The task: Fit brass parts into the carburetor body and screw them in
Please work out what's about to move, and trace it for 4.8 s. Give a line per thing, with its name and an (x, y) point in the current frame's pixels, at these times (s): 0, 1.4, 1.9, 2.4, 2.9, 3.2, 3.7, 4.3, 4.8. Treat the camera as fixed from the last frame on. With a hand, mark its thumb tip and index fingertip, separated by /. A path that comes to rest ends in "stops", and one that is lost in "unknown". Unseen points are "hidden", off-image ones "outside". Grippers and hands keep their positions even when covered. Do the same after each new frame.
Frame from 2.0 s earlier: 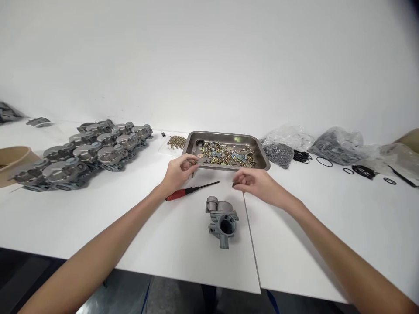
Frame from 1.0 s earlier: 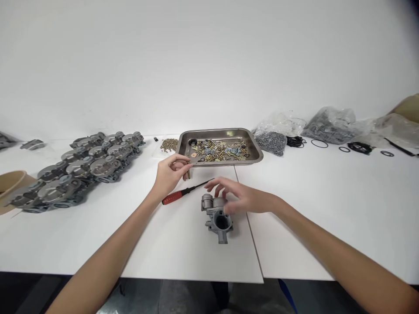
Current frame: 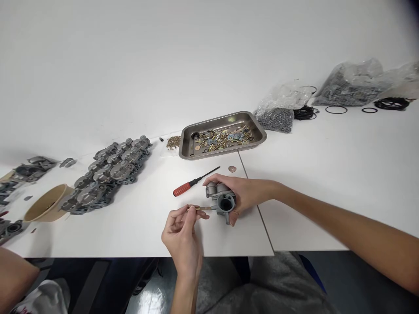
brass shaft: (206, 208) (206, 209) (194, 189) (173, 164) (172, 161) (173, 160) (172, 159) (201, 168) (204, 170)
left hand: (195, 207)/(190, 208) (195, 199)/(193, 198) (184, 180)/(182, 179) (171, 153)/(172, 156) (169, 151)/(171, 155) (169, 151)/(171, 154) (167, 151)/(169, 154) (194, 160)/(191, 160) (199, 163)/(194, 162)
right hand: (232, 226)/(204, 186) (232, 231)/(203, 186) (231, 230)/(202, 185) (239, 138)/(226, 132) (191, 133)/(192, 133) (190, 136)/(190, 135) (207, 147)/(206, 147) (213, 175)/(210, 174) (211, 176)/(208, 175)

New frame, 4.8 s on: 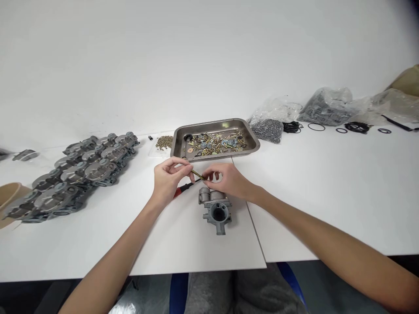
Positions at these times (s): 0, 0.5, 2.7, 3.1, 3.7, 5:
brass shaft: (198, 175) (197, 175) (212, 172) (211, 173) (206, 179) (192, 210)
right hand: (206, 182)/(202, 181) (206, 182)/(203, 180) (210, 166)/(213, 156) (208, 168)/(211, 153) (206, 170)/(204, 159) (196, 187)/(197, 200)

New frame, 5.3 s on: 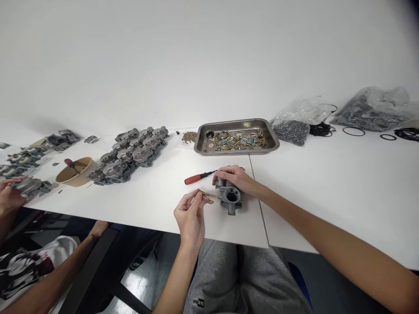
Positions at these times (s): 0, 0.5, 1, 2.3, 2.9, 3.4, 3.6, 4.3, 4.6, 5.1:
brass shaft: (209, 195) (225, 197) stops
round brass valve plate: hidden hidden hidden (245, 167) (241, 171) (239, 170) (237, 172) (232, 181) (232, 179) (230, 185)
red-handled screwdriver: (200, 176) (200, 176) (200, 176) (181, 140) (163, 138) (166, 138) stops
left hand: (202, 192)/(199, 191) (218, 200)/(216, 196) (218, 198)/(216, 195) (183, 139)/(182, 138) (165, 134)/(160, 134) (168, 136)/(163, 137) stops
right hand: (215, 173)/(216, 184) (215, 173)/(215, 183) (216, 173)/(215, 184) (244, 170)/(247, 170) (242, 173)/(242, 172) (237, 169)/(239, 168) (235, 169)/(237, 169) (234, 180)/(227, 177) (234, 179)/(232, 177) (232, 184)/(228, 183)

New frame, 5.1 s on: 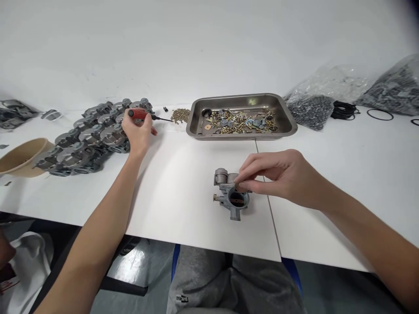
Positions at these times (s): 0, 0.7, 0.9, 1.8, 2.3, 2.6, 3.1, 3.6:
round brass valve plate: (236, 185) (241, 194) (240, 197) stops
red-handled screwdriver: (147, 116) (147, 116) (147, 117) (144, 115) (132, 102) (157, 105) (198, 130) (200, 132)
small brass screw: hidden hidden hidden hidden (175, 106) (212, 116) (247, 153) (246, 155)
left hand: (150, 113)/(144, 114) (151, 116)/(144, 114) (151, 117)/(145, 114) (147, 113)/(142, 112) (137, 100)/(128, 98) (163, 104)/(156, 104) (199, 128)/(198, 125) (201, 129)/(198, 127)
right hand: (241, 186)/(236, 184) (244, 191)/(237, 192) (242, 194)/(235, 196) (238, 168)/(232, 171) (244, 154)/(239, 158) (245, 151)/(243, 152) (238, 159)/(239, 152) (240, 156)/(241, 156)

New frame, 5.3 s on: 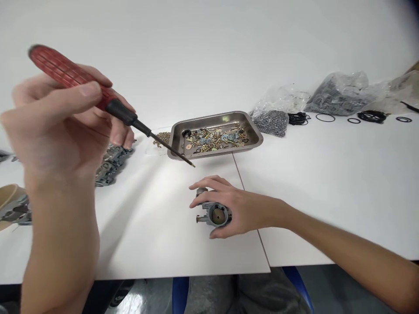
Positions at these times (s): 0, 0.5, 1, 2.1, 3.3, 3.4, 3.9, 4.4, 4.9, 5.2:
red-handled screwdriver: hidden hidden (184, 156) (204, 183) hidden hidden hidden hidden hidden hidden
right hand: (216, 240)/(193, 211) (213, 230)/(197, 220) stops

